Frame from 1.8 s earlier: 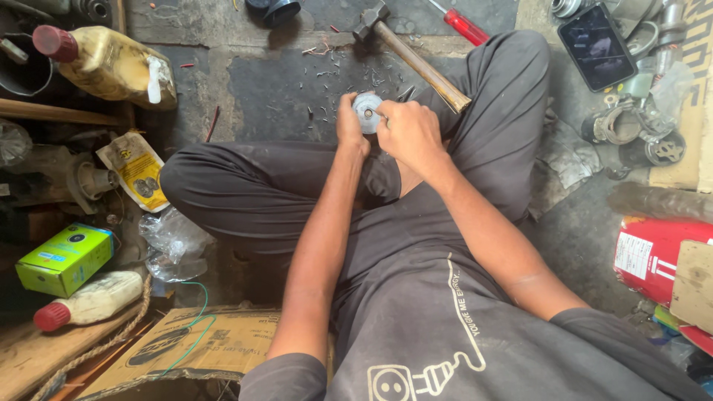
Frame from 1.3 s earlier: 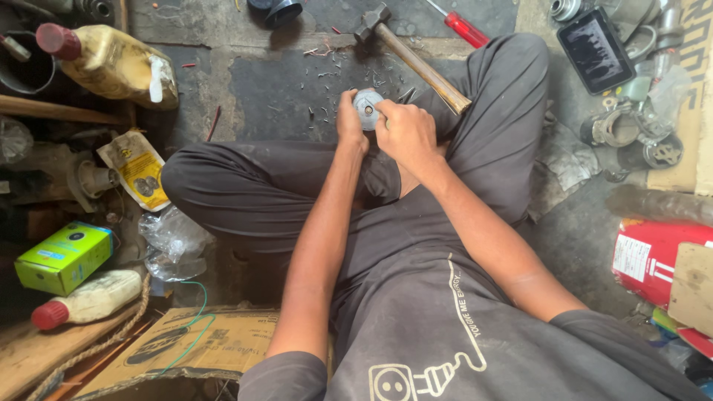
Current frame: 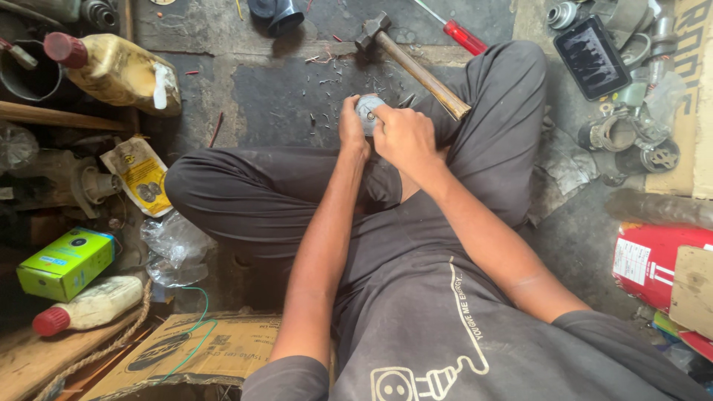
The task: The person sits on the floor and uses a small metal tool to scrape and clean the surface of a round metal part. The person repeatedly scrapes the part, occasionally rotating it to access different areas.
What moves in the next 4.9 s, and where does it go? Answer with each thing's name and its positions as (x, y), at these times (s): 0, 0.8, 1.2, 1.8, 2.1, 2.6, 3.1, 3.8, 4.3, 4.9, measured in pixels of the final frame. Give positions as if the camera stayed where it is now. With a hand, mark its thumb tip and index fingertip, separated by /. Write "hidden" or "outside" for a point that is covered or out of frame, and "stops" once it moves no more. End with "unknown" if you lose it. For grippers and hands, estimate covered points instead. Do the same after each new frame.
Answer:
round silver metal part: (370, 114) (370, 114) (374, 115) (372, 112) (371, 112) (371, 113) (364, 110) (358, 107) (366, 111) (358, 105)
left hand: (356, 98)/(375, 95) (356, 96)/(374, 95) (356, 94)/(372, 95) (356, 94)/(375, 96) (353, 97)/(375, 94) (351, 96)/(371, 93) (347, 98)/(367, 91) (334, 97)/(361, 95) (343, 102)/(360, 97) (339, 97)/(352, 88)
right hand: (381, 123)/(378, 115) (381, 120)/(379, 111) (386, 120)/(385, 111) (377, 126)/(374, 115) (377, 128)/(372, 116) (374, 130)/(372, 121) (374, 137)/(373, 131) (369, 130)/(366, 122) (372, 133)/(367, 123) (369, 135)/(373, 118)

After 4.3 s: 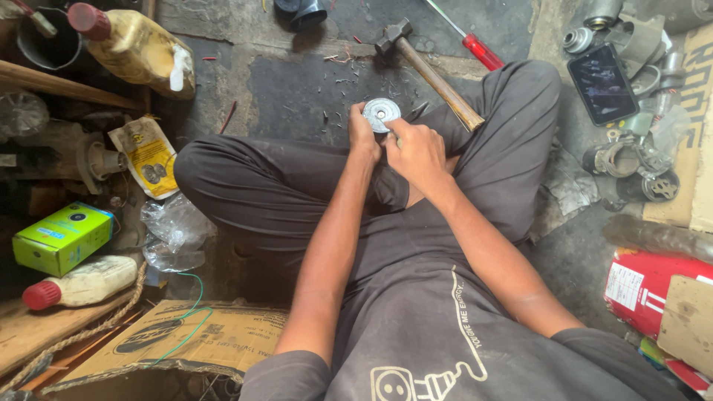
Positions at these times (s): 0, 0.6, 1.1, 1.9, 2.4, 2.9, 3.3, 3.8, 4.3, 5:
round silver metal part: (381, 115) (375, 109) (365, 114) stops
small scraping tool with pale yellow handle: (393, 134) (393, 132) (377, 138) stops
left hand: (360, 104)/(377, 101) (357, 98)/(370, 91) (345, 96)/(364, 91) (346, 105)/(356, 98) (348, 105)/(357, 98) stops
right hand: (390, 137)/(387, 126) (387, 138)/(392, 122) (379, 149)/(378, 126) (383, 142)/(376, 127) (383, 141)/(376, 127) (383, 139)/(377, 123) (385, 139)/(378, 123) (384, 143)/(379, 127) (383, 141)/(378, 126) (387, 148)/(379, 129)

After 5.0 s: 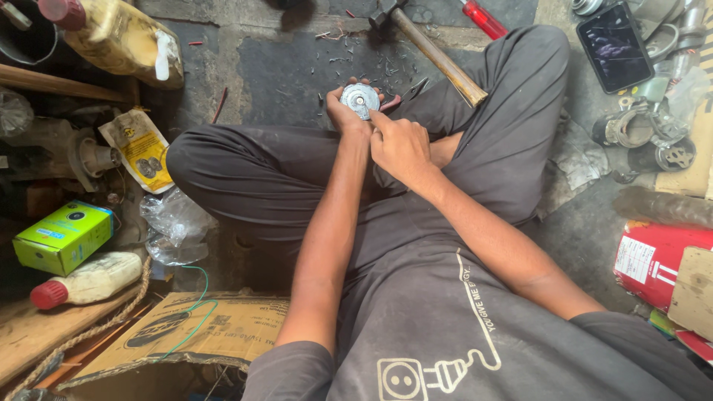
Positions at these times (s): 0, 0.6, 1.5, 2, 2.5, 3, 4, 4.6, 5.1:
round silver metal part: (360, 101) (360, 103) (368, 107) (361, 109) (380, 119) (386, 115) (379, 107) (373, 105) (374, 107)
small scraping tool with pale yellow handle: (372, 125) (373, 127) (400, 126) (387, 136) (403, 146) (407, 140) (406, 145) (407, 127) (403, 128)
left hand: (343, 88)/(354, 79) (342, 89)/(355, 80) (350, 98)/(360, 88) (367, 111)/(353, 91) (377, 105)/(371, 100) (390, 101)/(385, 96) (372, 103)/(369, 92) (353, 94)/(363, 87) (375, 99)/(358, 91)
right hand: (381, 133)/(371, 113) (383, 132)/(373, 116) (396, 109)/(388, 104) (381, 113)/(373, 103) (394, 127)/(389, 116) (401, 121)/(396, 109) (402, 140)/(401, 131) (400, 119)/(399, 113) (394, 126)/(395, 114)

